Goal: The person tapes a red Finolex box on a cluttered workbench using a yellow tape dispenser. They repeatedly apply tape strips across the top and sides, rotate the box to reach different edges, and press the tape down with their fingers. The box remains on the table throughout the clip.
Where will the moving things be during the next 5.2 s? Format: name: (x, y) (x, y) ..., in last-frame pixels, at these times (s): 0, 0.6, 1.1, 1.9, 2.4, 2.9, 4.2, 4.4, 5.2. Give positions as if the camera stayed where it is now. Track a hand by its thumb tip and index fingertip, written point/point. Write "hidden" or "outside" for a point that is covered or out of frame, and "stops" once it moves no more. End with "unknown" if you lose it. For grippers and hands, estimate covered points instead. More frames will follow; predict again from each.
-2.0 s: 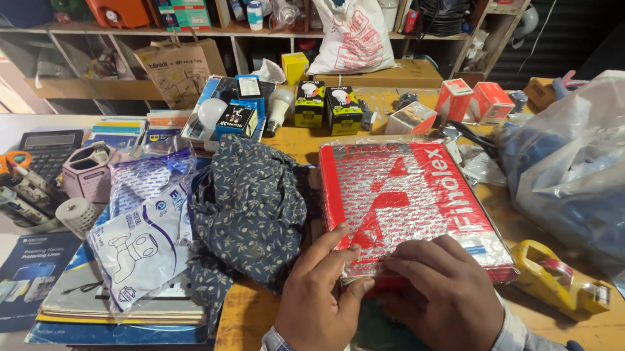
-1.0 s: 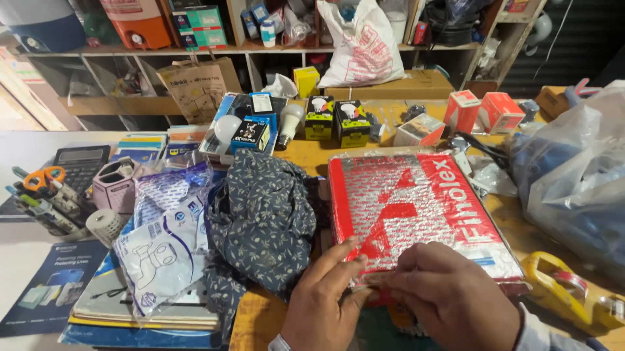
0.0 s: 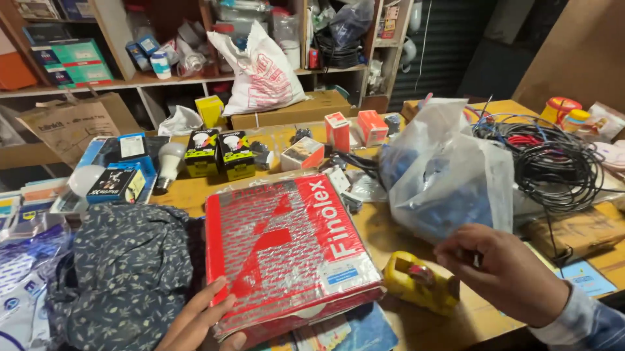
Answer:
red Finolex box: (288, 252) (289, 244) (289, 244) (289, 244) (289, 244) (289, 244) (290, 239) (290, 238) (286, 243)
yellow tape dispenser: (421, 283) (432, 280) (444, 277) (424, 266) (413, 257) (404, 292) stops
left hand: (239, 329)/(231, 300) (440, 312)/(424, 228) (453, 310)/(431, 249) (449, 296)/(444, 284) (434, 288)/(435, 288) (344, 328)/(326, 302) (309, 316)/(287, 263) (308, 314)/(287, 263) (312, 321)/(285, 253)
right hand: (435, 259)/(431, 253) (436, 280)/(440, 289) (465, 282)/(463, 294) (471, 281)/(468, 285) unknown

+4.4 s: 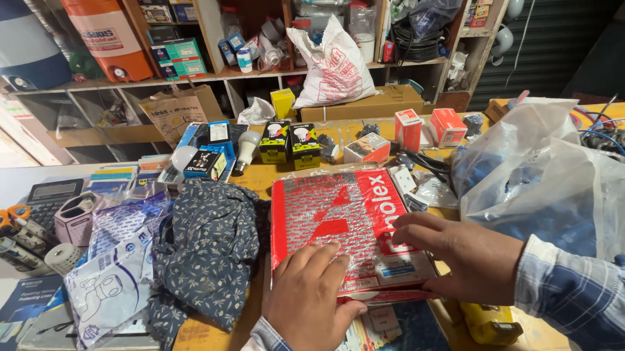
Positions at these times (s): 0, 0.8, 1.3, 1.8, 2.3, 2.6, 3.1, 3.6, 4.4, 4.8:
red Finolex box: (350, 234) (345, 238) (343, 233) (341, 237) (343, 236) (345, 230) (344, 232) (343, 231) (338, 226) (331, 226)
left hand: (361, 314)/(344, 258) (364, 322)/(343, 248) (356, 309)/(344, 253) (352, 312)/(333, 256) (344, 302)/(327, 247) (337, 298)/(329, 248) (353, 302)/(330, 245) (359, 301)/(328, 243) (338, 281)/(329, 243) (332, 273)/(326, 243)
right hand: (424, 277)/(395, 243) (391, 305)/(355, 252) (397, 287)/(354, 242) (371, 299)/(337, 247) (370, 293)/(342, 245) (382, 285)/(346, 235) (409, 295)/(395, 279) (401, 303)/(396, 288) (368, 286)/(391, 227) (367, 286)/(383, 235)

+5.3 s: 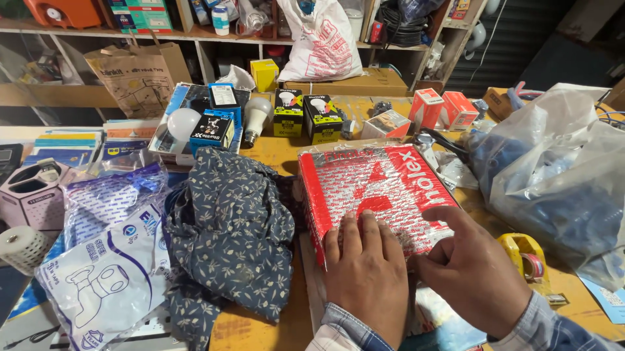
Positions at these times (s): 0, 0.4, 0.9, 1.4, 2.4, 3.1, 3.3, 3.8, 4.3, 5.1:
red Finolex box: (379, 207) (386, 211) (390, 210) (394, 206) (406, 210) (399, 215) (401, 215) (406, 214) (410, 221) (410, 221)
yellow tape dispenser: (527, 267) (527, 267) (527, 267) (527, 267) (527, 267) (527, 267) (527, 267) (527, 267) (549, 289) (535, 272)
left hand: (392, 255)/(377, 224) (396, 268)/(379, 224) (398, 296)/(383, 225) (393, 273)/(384, 223) (392, 272)/(387, 227) (420, 288)/(392, 225) (421, 289)/(391, 225) (426, 290)/(389, 220) (586, 332)/(581, 228) (570, 310)/(553, 227)
right hand: (417, 261)/(424, 217) (449, 257)/(454, 232) (428, 290)/(412, 258) (430, 279)/(419, 263) (431, 294)/(426, 281) (593, 268)/(588, 256) (577, 292)/(573, 281) (555, 299)/(547, 287) (565, 284)/(551, 284) (575, 286)/(572, 297)

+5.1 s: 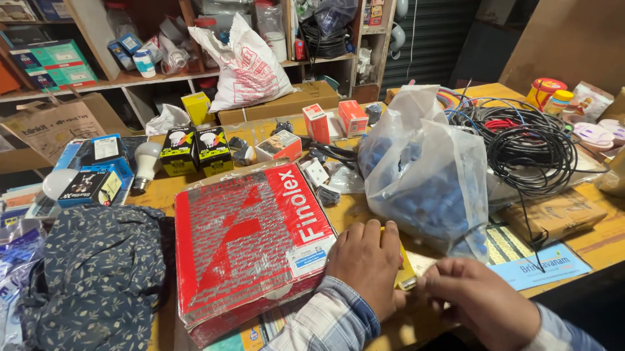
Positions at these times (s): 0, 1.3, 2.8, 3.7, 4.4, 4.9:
yellow tape dispenser: (400, 265) (393, 254) (391, 256) (388, 260) (379, 257) (379, 257)
strip of clear tape: hidden hidden hidden (425, 296) (304, 277) (304, 270)
left hand: (408, 301)/(387, 224) (409, 290)/(412, 275) (405, 293)/(404, 275) (402, 299)/(407, 260) (291, 301)/(303, 228) (297, 301)/(298, 224)
right hand: (422, 275)/(424, 285) (426, 280)/(420, 296) (424, 285)/(426, 306) (433, 301)/(435, 314) (305, 287)/(306, 272) (302, 280)/(304, 266)

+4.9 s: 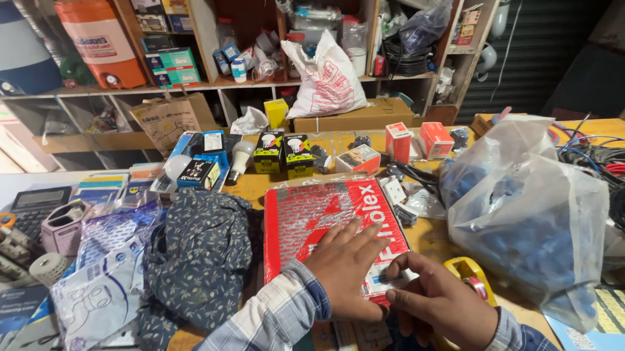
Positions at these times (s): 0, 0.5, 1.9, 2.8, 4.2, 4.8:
strip of clear tape: (387, 284) (388, 284) (412, 302) (401, 294) (411, 292) (428, 293)
left hand: (378, 313)/(383, 237) (375, 265)/(369, 208) (386, 311)/(388, 247) (383, 309)/(387, 256) (400, 265)/(391, 264) (417, 285)/(406, 279)
right hand: (386, 293)/(386, 280) (386, 287)/(388, 278) (420, 322)/(414, 307) (410, 296)/(402, 305) (411, 298)/(415, 318) (440, 317)/(436, 300)

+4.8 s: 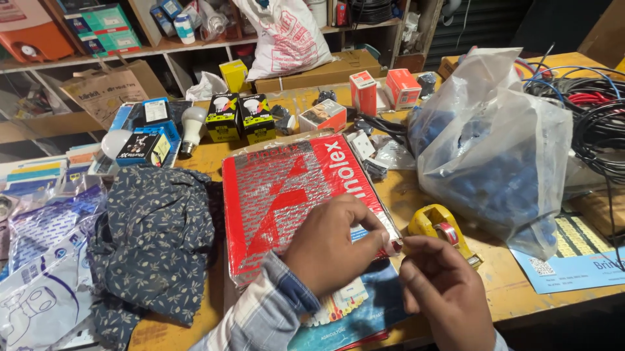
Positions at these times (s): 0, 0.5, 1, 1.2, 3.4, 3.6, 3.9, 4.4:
yellow tape dispenser: (442, 235) (442, 235) (442, 235) (442, 235) (442, 235) (442, 235) (442, 235) (471, 267)
strip of clear tape: (396, 244) outside hidden hidden hidden hidden hidden hidden
left hand: (384, 237)/(374, 233) (436, 256)/(430, 213) (417, 228)/(414, 208) (407, 215)/(402, 204) unknown
right hand: (410, 266)/(406, 250) outside outside outside unknown

